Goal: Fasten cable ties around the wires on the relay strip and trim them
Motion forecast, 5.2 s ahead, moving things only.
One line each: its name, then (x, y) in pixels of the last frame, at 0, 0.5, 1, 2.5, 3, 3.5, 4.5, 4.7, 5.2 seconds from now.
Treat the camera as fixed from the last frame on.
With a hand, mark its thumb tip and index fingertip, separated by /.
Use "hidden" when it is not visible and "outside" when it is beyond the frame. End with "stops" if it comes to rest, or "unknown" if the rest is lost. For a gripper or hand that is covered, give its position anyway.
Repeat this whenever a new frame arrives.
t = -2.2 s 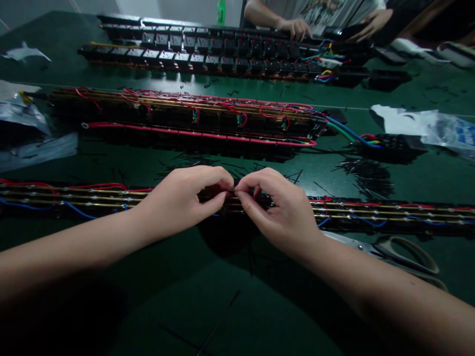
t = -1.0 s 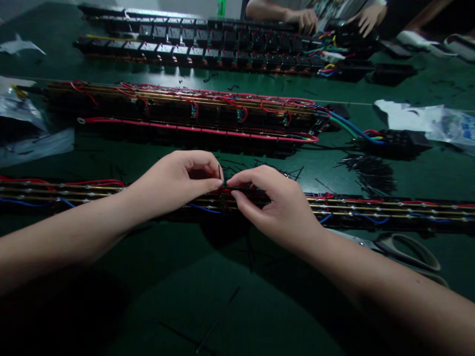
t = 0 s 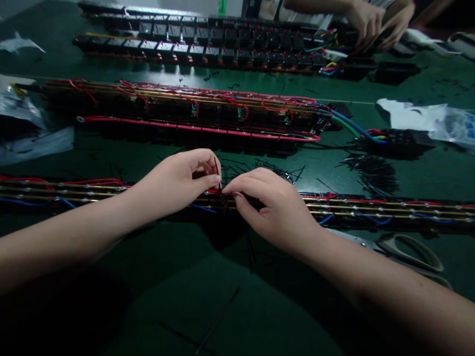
black cable tie: (220, 318) (220, 318) (220, 318) hidden (213, 262) (210, 263) (199, 257) (205, 265) (227, 198)
black cable tie: (181, 336) (181, 336) (181, 336) hidden hidden (191, 267) hidden hidden hidden
left hand: (223, 179)/(219, 180) (224, 179)/(220, 181) (223, 179)/(222, 180) outside/(237, 309) (202, 272)/(210, 258) (188, 272)/(211, 260) (185, 255)/(197, 259) (189, 259)/(202, 263) (208, 205)/(208, 202)
right hand: (238, 193)/(224, 195) (236, 195)/(221, 198) (236, 196)/(224, 199) (229, 196)/(217, 187) (233, 199)/(221, 188) (235, 202)/(222, 194) (204, 256)/(199, 257) (208, 261)/(203, 269) (237, 201)/(236, 192)

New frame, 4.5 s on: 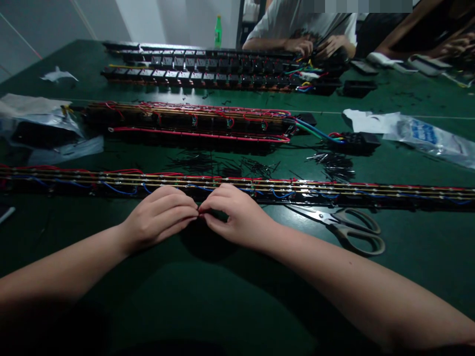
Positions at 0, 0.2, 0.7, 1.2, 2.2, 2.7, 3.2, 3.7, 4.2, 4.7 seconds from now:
black cable tie: (199, 214) (203, 216) (218, 177) (222, 162) (218, 174) (218, 182) (216, 183) (214, 183) stops
left hand: (189, 216)/(198, 216) (192, 216)/(201, 215) (205, 185)/(206, 184) (208, 189)/(210, 188) (204, 188)/(210, 186) (203, 195)/(214, 194) (208, 193)/(214, 194) (210, 188)/(211, 190) stops
right hand: (203, 215)/(199, 217) (206, 218)/(202, 222) (223, 175)/(223, 171) (222, 151)/(227, 149) (222, 164)/(223, 165) (222, 170)/(222, 173) (220, 172)/(218, 174) (219, 179)/(214, 180) (219, 184)/(213, 186) (219, 185)/(215, 188)

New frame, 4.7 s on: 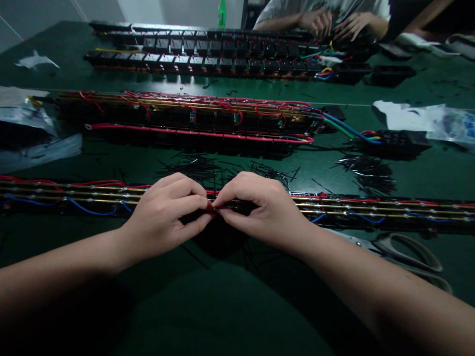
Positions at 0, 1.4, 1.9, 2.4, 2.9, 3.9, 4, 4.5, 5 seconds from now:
black cable tie: (212, 209) (213, 210) (214, 209) (213, 210) (213, 211) (212, 216) stops
left hand: (209, 208)/(208, 211) (207, 210)/(206, 212) (207, 210)/(206, 211) (206, 210)/(207, 209) (204, 210)/(207, 210) (205, 214)/(207, 218) (205, 215)/(208, 218) (203, 227)/(208, 227) (207, 223)/(213, 227)
right hand: (222, 206)/(215, 211) (222, 207)/(214, 207) (222, 209)/(215, 210) (222, 210)/(215, 216) (223, 213)/(216, 219) (221, 217)/(219, 223) (222, 215)/(218, 219) (218, 222)/(210, 203) (216, 220)/(211, 204)

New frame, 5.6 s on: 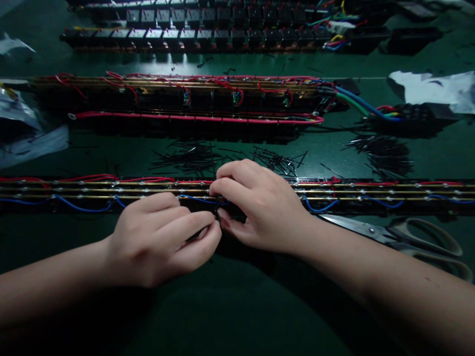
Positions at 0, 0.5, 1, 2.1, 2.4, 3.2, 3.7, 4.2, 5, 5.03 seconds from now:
left hand: (208, 224)/(221, 228) (212, 231)/(223, 229) (211, 229)/(216, 229) (207, 221)/(213, 226) (204, 238)/(220, 239) (209, 240)/(215, 239) (209, 239)/(214, 237) (206, 234)/(212, 239) (209, 230)/(209, 232) (210, 231)/(209, 232)
right hand: (223, 206)/(212, 194) (223, 206)/(213, 195) (224, 204)/(212, 196) (224, 201)/(211, 194) (222, 202)/(212, 195) (221, 200)/(213, 194) (221, 201)/(213, 195) (221, 203)/(215, 197) (393, 233)/(380, 219) (395, 234)/(383, 220)

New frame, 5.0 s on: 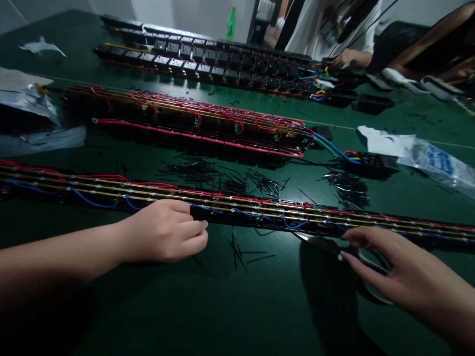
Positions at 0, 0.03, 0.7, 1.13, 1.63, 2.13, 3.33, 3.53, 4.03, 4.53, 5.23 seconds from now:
large scissors: (343, 251) (343, 251) (355, 262) (345, 278) (316, 285) (281, 258) (268, 238) (267, 237) (268, 238) stops
right hand: (347, 252)/(340, 241) (348, 253)/(342, 242) (362, 259)/(359, 260) (354, 271)/(351, 277) (344, 320)/(304, 275) (289, 287)/(287, 268) (282, 272)/(277, 256) (279, 269)/(277, 256) (281, 269)/(280, 258) (279, 272)/(276, 254) (282, 281)/(280, 258)

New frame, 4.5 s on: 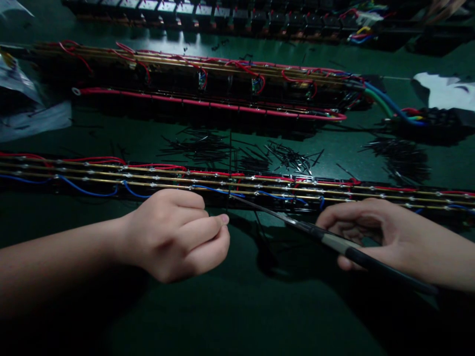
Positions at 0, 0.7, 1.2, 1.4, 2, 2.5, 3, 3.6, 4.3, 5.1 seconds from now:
large scissors: (319, 234) (319, 235) (317, 234) (315, 233) (311, 233) (310, 234) (309, 235) (320, 236) (331, 198) (315, 191)
black cable tie: (227, 209) (227, 209) (227, 209) (227, 209) (227, 209) (227, 209) (227, 209) (230, 228) stops
left hand: (221, 227)/(221, 234) (219, 229)/(224, 236) (218, 228)/(226, 237) (217, 230)/(227, 236) (214, 229)/(226, 242) (213, 231)/(227, 241) (220, 233)/(226, 239) (224, 231)/(224, 238) (232, 160)/(225, 162) (239, 153)/(235, 160)
right hand: (323, 269)/(313, 244) (328, 280)/(319, 250) (323, 271)/(316, 247) (318, 268)/(312, 247) (318, 268)/(313, 248) (310, 262)/(320, 256) (310, 260)/(320, 256) (315, 264)/(316, 253) (344, 226)/(342, 217) (327, 214)/(318, 206)

